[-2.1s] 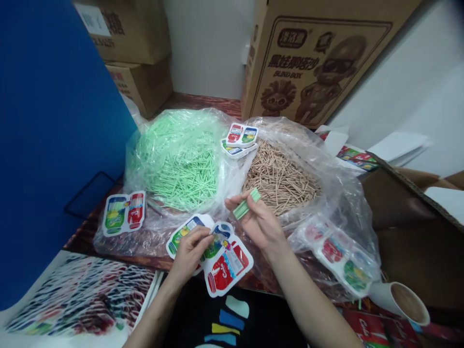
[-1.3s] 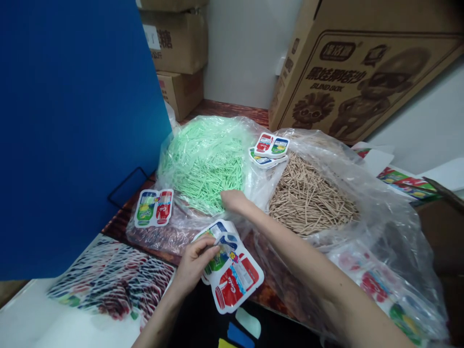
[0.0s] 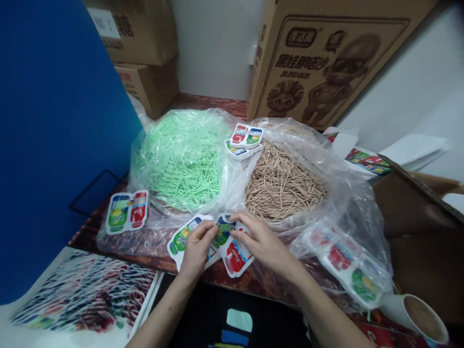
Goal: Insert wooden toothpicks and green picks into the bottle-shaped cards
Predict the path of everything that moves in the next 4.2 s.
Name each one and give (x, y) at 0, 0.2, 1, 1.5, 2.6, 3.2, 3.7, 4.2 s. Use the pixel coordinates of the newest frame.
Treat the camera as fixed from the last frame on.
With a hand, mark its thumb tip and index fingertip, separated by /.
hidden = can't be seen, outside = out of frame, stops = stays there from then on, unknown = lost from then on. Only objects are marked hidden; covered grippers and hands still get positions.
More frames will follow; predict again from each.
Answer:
bottle-shaped card pouch: (231, 246) (237, 255) (249, 247) (233, 245) (235, 249) (227, 246) (222, 246) (223, 244)
bunch of wooden toothpicks: hidden hidden hidden hidden hidden (280, 203) (284, 192) (289, 192)
left hand: (217, 230)/(219, 229) (236, 257)/(235, 247) (251, 246)/(247, 247) (237, 244)/(232, 249) (240, 247)/(234, 252) (232, 245)/(228, 248) (227, 244)/(224, 245) (227, 242)/(223, 242)
right hand: (233, 228)/(226, 224) (244, 233)/(233, 229) (256, 228)/(264, 244) (255, 223)/(256, 233) (277, 211)/(275, 210) (278, 203)/(276, 206) (279, 189)/(279, 187) (282, 191)/(284, 189)

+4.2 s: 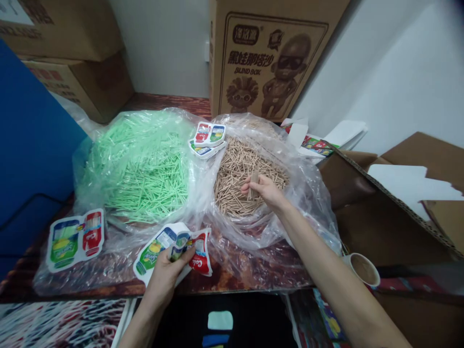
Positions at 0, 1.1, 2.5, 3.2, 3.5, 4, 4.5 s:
bottle-shaped card pouch: (192, 251) (214, 266) (169, 247) (170, 248) (171, 249) (193, 252) (191, 256)
bunch of wooden toothpicks: (253, 185) (221, 247) (222, 245) (217, 242) (217, 241) (231, 218) (207, 220)
left hand: (196, 248)/(194, 248) (211, 262)/(215, 263) (174, 243)/(172, 236) (174, 248)/(172, 240) (176, 250)/(174, 242) (196, 252)/(194, 255) (196, 255)/(195, 254)
right hand: (247, 185)/(249, 182) (213, 250)/(211, 250) (215, 245)/(209, 251) (208, 243)/(203, 249) (208, 242)/(203, 247) (222, 218)/(219, 221) (205, 209)/(205, 213)

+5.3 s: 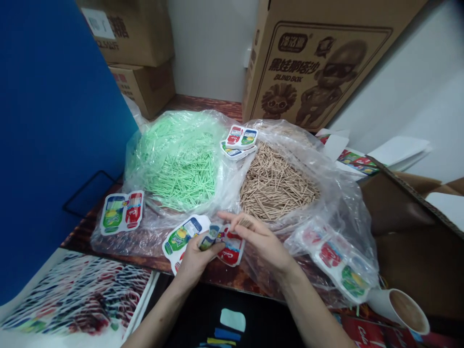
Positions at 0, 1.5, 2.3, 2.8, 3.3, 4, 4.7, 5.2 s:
bottle-shaped card pouch: (222, 243) (173, 218) (121, 215) stops
left hand: (223, 244)/(221, 243) (176, 217)/(169, 211) (114, 211)/(107, 206) (180, 232)/(184, 230) (189, 232)/(184, 219) stops
right hand: (235, 226)/(233, 231) (265, 228)/(262, 232) (255, 217)/(252, 215) (202, 188)/(205, 186) (207, 189)/(207, 189) (198, 189)/(194, 191) (194, 177)/(194, 182) (194, 194)/(191, 195)

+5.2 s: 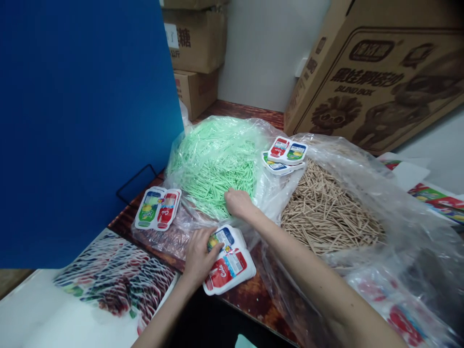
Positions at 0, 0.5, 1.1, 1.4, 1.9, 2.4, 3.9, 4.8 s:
bottle-shaped card pouch: (225, 259) (225, 259) (225, 259) (225, 259) (230, 260) (227, 260) (221, 249) (263, 281)
bunch of green picks: hidden (244, 195) (242, 234) (256, 249) (272, 267) (272, 268) (275, 259) (279, 231)
left hand: (220, 243)/(219, 231) (219, 243)/(219, 231) (240, 201)/(247, 205) (252, 220)/(256, 215) (224, 245)/(223, 232) (220, 236)/(216, 229) (214, 229)/(213, 234) (241, 249)/(241, 253)
right hand: (230, 203)/(226, 203) (239, 186)/(243, 189) (237, 234)/(237, 242) (252, 247)/(252, 252) (264, 265)/(257, 265) (265, 266)/(257, 266) (269, 259)/(262, 261) (285, 218)/(276, 223)

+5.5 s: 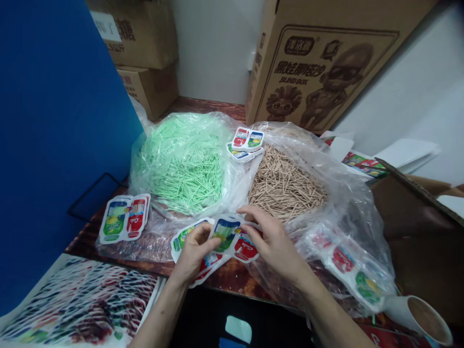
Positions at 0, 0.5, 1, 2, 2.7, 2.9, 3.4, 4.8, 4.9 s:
bottle-shaped card pouch: (235, 239) (235, 251) (245, 248) (229, 243) (214, 238) (219, 238) (219, 239) (219, 243) (223, 244)
bunch of wooden toothpicks: hidden hidden hidden hidden (290, 209) (261, 244) (255, 250) (259, 243) (259, 240)
left hand: (220, 240)/(217, 232) (230, 246)/(229, 251) (247, 244)/(245, 242) (235, 242)/(230, 244) (219, 234)/(214, 229) (223, 235)/(218, 231) (225, 237)/(219, 233) (224, 240)/(221, 240) (229, 242)/(226, 243)
right hand: (243, 227)/(233, 216) (241, 238)/(251, 253) (265, 229)/(264, 243) (279, 198)/(279, 202) (286, 207)/(283, 207) (256, 243)/(252, 244) (253, 250)/(252, 232) (252, 241)/(245, 245) (251, 240)/(245, 243)

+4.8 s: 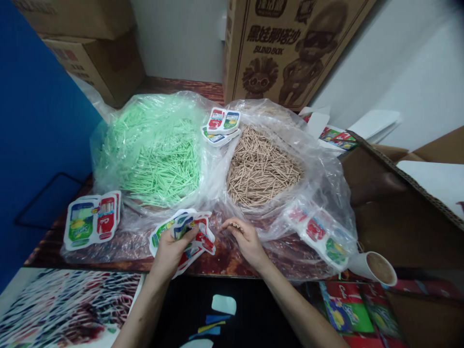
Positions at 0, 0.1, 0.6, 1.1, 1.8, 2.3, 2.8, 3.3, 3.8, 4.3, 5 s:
bottle-shaped card pouch: (194, 232) (199, 232) (208, 236) (220, 235) (217, 227) (218, 227) (217, 229) (207, 230) (81, 226) (83, 217) (99, 217)
bunch of wooden toothpicks: (236, 226) (236, 224) (237, 217) (241, 202) (233, 216) hidden hidden hidden hidden hidden hidden
left hand: (199, 229)/(198, 228) (204, 230)/(203, 231) (213, 235)/(211, 236) (224, 230)/(222, 233) (215, 228)/(214, 228) (215, 227)/(214, 229) (217, 228)/(216, 230) (209, 225)/(210, 227) (80, 222)/(77, 219) (100, 207)/(96, 201) (95, 209)/(73, 205)
right hand: (229, 225)/(223, 230) (228, 224)/(222, 228) (230, 217)/(223, 221) (241, 194)/(237, 196) (232, 225)/(225, 207) (270, 196)/(263, 195) (239, 211)/(235, 202) (224, 219)/(221, 219) (209, 220)/(206, 222) (166, 184)/(170, 186) (167, 185)/(168, 183)

